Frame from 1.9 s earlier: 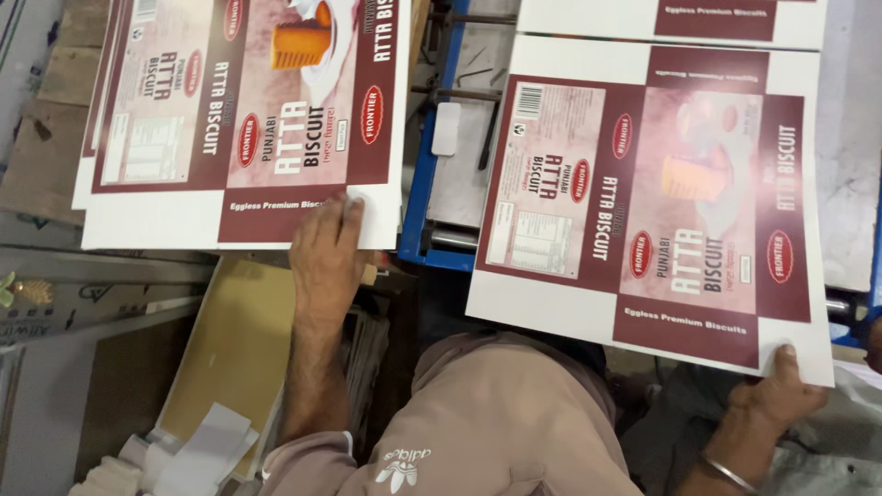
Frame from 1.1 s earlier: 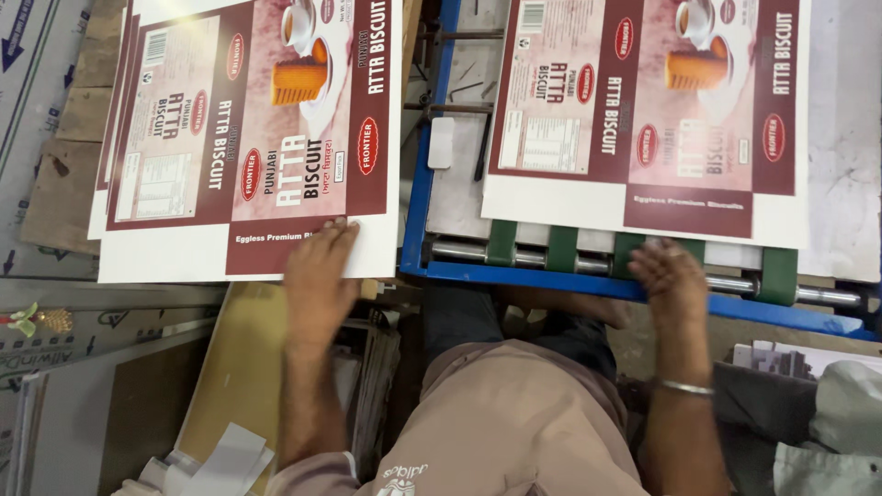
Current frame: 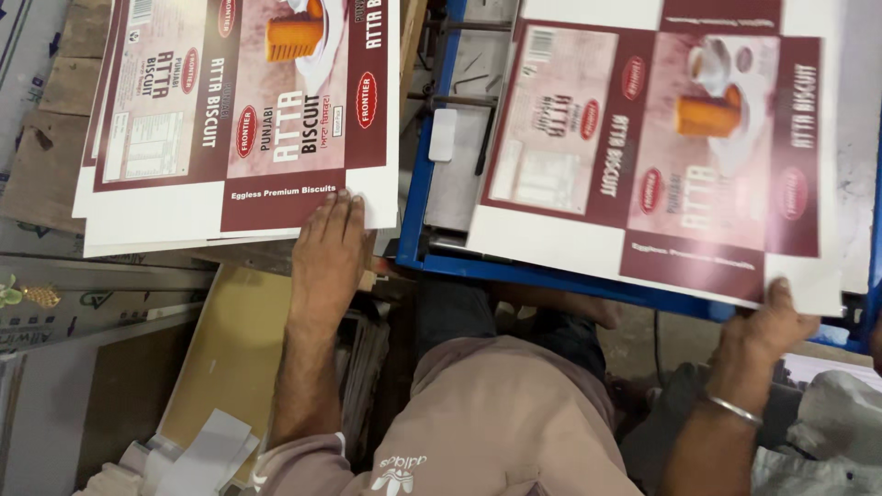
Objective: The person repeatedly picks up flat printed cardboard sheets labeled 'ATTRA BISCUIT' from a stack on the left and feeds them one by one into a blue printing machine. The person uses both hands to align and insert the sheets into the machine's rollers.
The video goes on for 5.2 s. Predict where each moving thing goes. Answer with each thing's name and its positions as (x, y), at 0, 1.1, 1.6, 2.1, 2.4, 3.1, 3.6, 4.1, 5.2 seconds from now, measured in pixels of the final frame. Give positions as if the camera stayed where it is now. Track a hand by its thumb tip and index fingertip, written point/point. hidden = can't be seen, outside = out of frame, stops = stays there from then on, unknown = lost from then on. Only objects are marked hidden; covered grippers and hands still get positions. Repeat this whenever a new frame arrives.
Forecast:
printed biscuit carton sheet: (664, 141) (658, 107) (656, 66) (656, 66) (656, 66) hidden hidden hidden hidden
printed biscuit carton sheet: (245, 94) (253, 102) (331, 121) (586, 129) (668, 163) (662, 139) (660, 75) stops
printed biscuit carton sheet: hidden hidden (246, 94) (246, 94) (246, 94) (246, 94) (232, 99) (406, 116) (655, 180)
left hand: (357, 234)/(353, 198) (355, 244)/(358, 211) (453, 257)/(462, 216) (409, 249)/(386, 205) (361, 221)/(359, 192) (361, 232)/(359, 202) (309, 216)/(311, 182) (525, 301)/(524, 246) (351, 213)/(340, 188)
right hand: (775, 279)/(798, 264) (705, 251)/(696, 246) (548, 274)/(532, 248) (739, 256)/(762, 237) (780, 308)/(805, 296) (790, 268)/(800, 262) (631, 262)/(620, 252) (564, 247)/(561, 225) (775, 318)/(798, 299)

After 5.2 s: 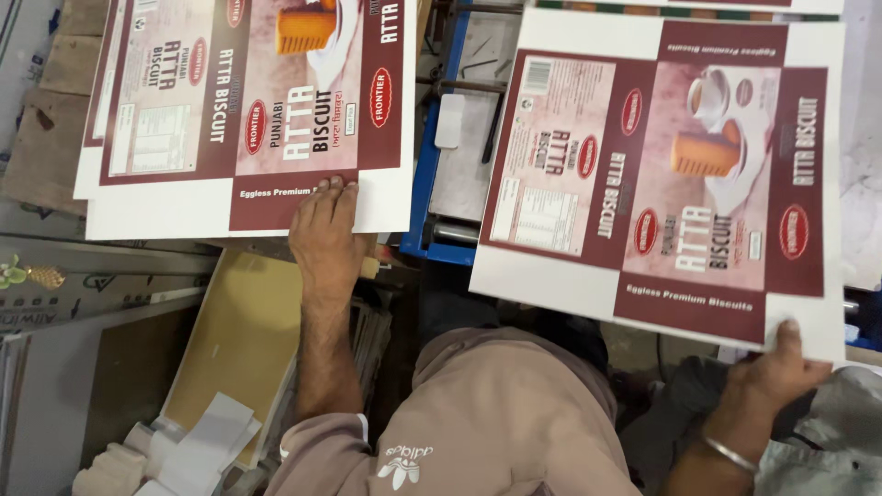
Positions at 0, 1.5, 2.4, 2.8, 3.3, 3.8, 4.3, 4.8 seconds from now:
printed biscuit carton sheet: (255, 94) (591, 127) (657, 158) (689, 93) (689, 93) (689, 93) (689, 93) hidden
printed biscuit carton sheet: hidden (248, 112) (248, 112) (255, 94) (406, 102) (643, 125) (653, 201) (668, 135)
left hand: (362, 209)/(351, 184) (420, 202)/(383, 141) (360, 202)/(364, 177) (353, 222)/(356, 182) (520, 265)/(519, 220) (386, 199)/(367, 154) (361, 203)/(358, 167) (360, 214)/(358, 173)
right hand: (786, 324)/(810, 305) (782, 244)/(798, 223) (792, 296)/(804, 286) (692, 258)/(682, 247) (552, 247)/(544, 223) (776, 259)/(808, 240) (774, 356)/(801, 340) (799, 264)/(815, 255)

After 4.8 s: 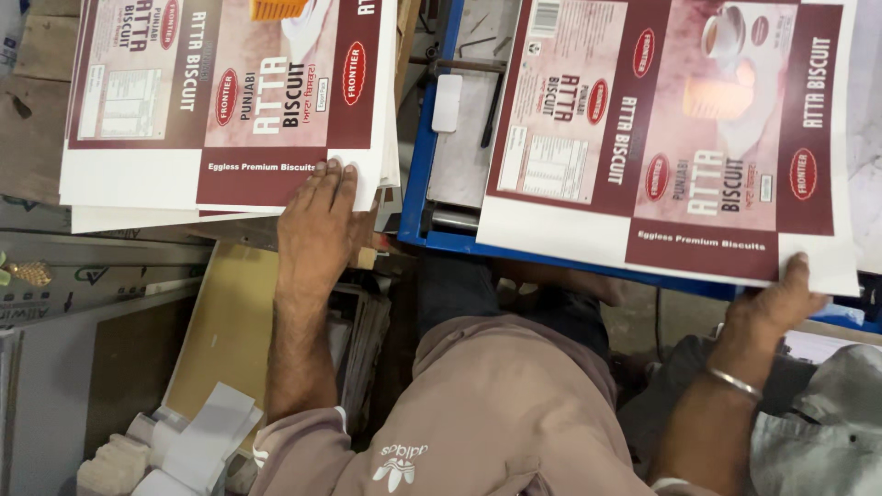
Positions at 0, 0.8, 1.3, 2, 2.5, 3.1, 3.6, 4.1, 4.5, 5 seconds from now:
printed biscuit carton sheet: (668, 127) (651, 67) (651, 67) hidden hidden hidden hidden hidden hidden hidden
printed biscuit carton sheet: (227, 76) (364, 101) (569, 136) (669, 181) (677, 110) (683, 42) (683, 42) (683, 42) hidden hidden
printed biscuit carton sheet: hidden (227, 89) (227, 89) (227, 89) (227, 89) (312, 82) (624, 115) (641, 202) (667, 127) (702, 49)
left hand: (352, 209)/(349, 167) (482, 239)/(486, 203) (509, 340)/(518, 263) (373, 198)/(357, 169) (350, 203)/(347, 173) (453, 226)/(454, 183) (397, 207)/(365, 151) (358, 191)/(356, 161) (372, 218)/(369, 173) (373, 232)/(363, 192)
right hand: (800, 257)/(816, 248) (569, 256)/(555, 232) (717, 260)/(739, 245) (777, 339)/(806, 325) (795, 240)/(786, 231) (566, 255)/(550, 223) (775, 254)/(807, 244) (764, 349)/(792, 334) (790, 274)/(809, 262) (727, 244)/(718, 234)

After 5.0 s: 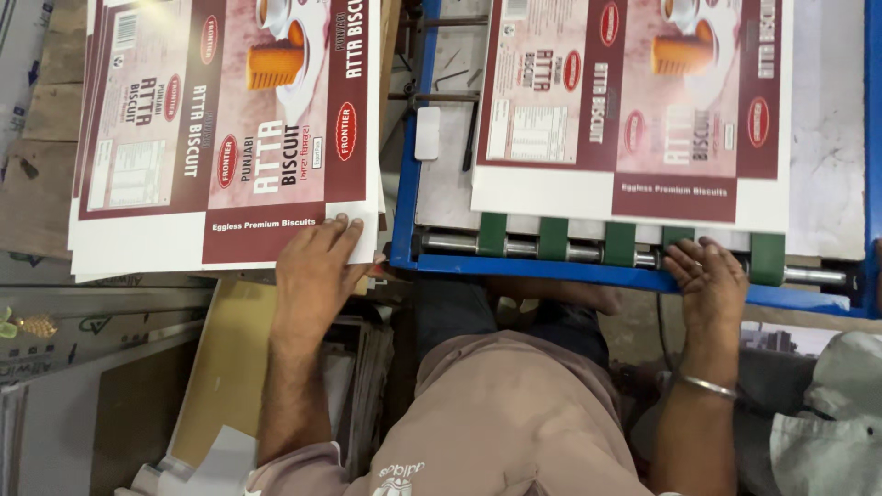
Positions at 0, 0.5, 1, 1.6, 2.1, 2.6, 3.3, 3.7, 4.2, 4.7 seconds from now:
printed biscuit carton sheet: (227, 121) (367, 129) (642, 133) (643, 186) (646, 113) (637, 77) (637, 77) (637, 77) hidden hidden
printed biscuit carton sheet: hidden (233, 126) (233, 126) (233, 126) (233, 126) (312, 125) (640, 150) (619, 193) (628, 131) (606, 52)
left hand: (365, 263)/(354, 226) (480, 266)/(476, 226) (366, 246)/(354, 202) (349, 236)/(342, 205) (359, 246)/(352, 207) (444, 258)/(445, 211) (360, 214)/(348, 176) (333, 227)/(337, 202) (336, 227)/(335, 199) (289, 220)/(284, 194)
right hand: (711, 248)/(702, 239) (531, 275)/(519, 246) (765, 253)/(787, 240) (766, 325)/(791, 305) (723, 242)/(719, 235) (559, 267)/(546, 243) (788, 271)/(811, 257) (766, 336)/(788, 316) (768, 253)/(778, 239) (623, 252)/(611, 241)

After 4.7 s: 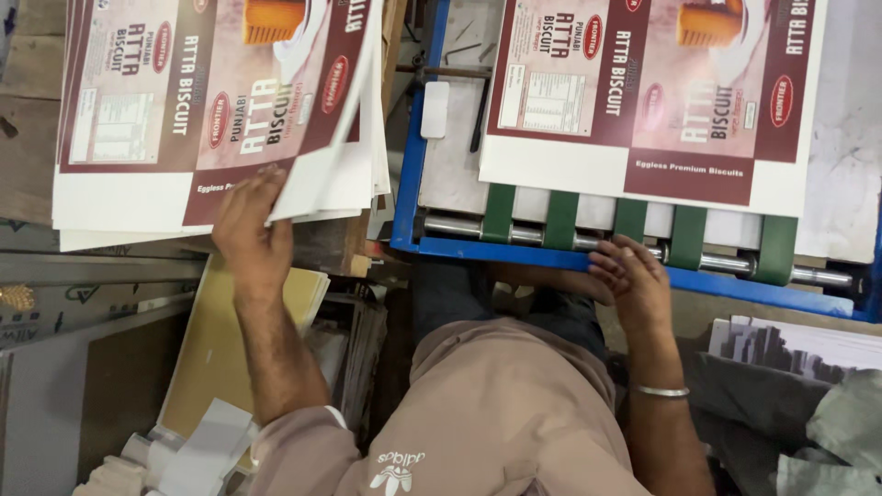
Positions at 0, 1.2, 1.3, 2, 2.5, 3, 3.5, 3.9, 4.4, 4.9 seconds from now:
printed biscuit carton sheet: (218, 85) (651, 178) (645, 186) (661, 99) (692, 63) (692, 63) (692, 63) hidden hidden hidden
printed biscuit carton sheet: hidden (215, 92) (215, 92) (224, 79) (382, 102) (606, 104) (651, 174) (660, 127) (615, 86) (615, 86)
printed biscuit carton sheet: hidden hidden hidden hidden (215, 77) (215, 77) (215, 77) (215, 77) (239, 94) (241, 102)
left hand: (289, 201)/(285, 173) (347, 206)/(347, 181) (346, 208)/(344, 183) (344, 225)/(340, 189) (507, 261)/(509, 215) (371, 211)/(345, 161) (337, 185)/(340, 170) (340, 193)/(341, 174) (336, 177)/(334, 160) (275, 153)/(282, 130)
right hand: (628, 247)/(617, 235) (775, 327)/(796, 311) (768, 333)/(789, 312) (709, 244)/(703, 237) (546, 256)/(532, 227) (760, 242)/(785, 230) (772, 341)/(799, 315) (793, 278)/(814, 278) (714, 264)/(698, 253) (651, 250)/(641, 237)

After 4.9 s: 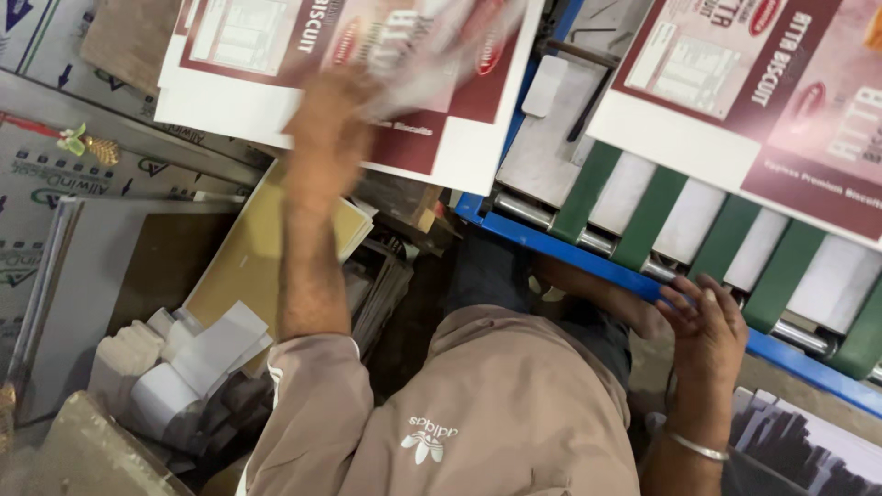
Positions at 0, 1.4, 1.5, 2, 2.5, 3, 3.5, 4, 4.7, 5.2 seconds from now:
printed biscuit carton sheet: (351, 41) (810, 177) (830, 157) outside outside outside hidden hidden hidden hidden
printed biscuit carton sheet: (427, 131) (427, 131) (427, 131) (353, 19) (352, 19) (569, 109) (751, 201) (782, 135) (802, 80) (802, 80)
printed biscuit carton sheet: hidden hidden hidden hidden hidden (335, 19) (335, 19) (335, 19) (422, 43) (688, 124)
left hand: (368, 101)/(383, 79) (421, 179)/(423, 146) (417, 181)/(423, 150) (399, 181)/(416, 143) (391, 157)/(406, 124) (525, 258)/(527, 190) (417, 165)/(428, 132) (414, 171)/(427, 149) (496, 205)/(514, 166) (473, 190)/(458, 132)
right hand: (710, 292)/(703, 276) (828, 358)/(858, 352) (843, 331)/(864, 323) (733, 281)/(726, 269) (851, 249)/outside (730, 259)/(746, 237) (861, 391)/outside outside (620, 255)/(609, 227) (820, 297)/(858, 282)

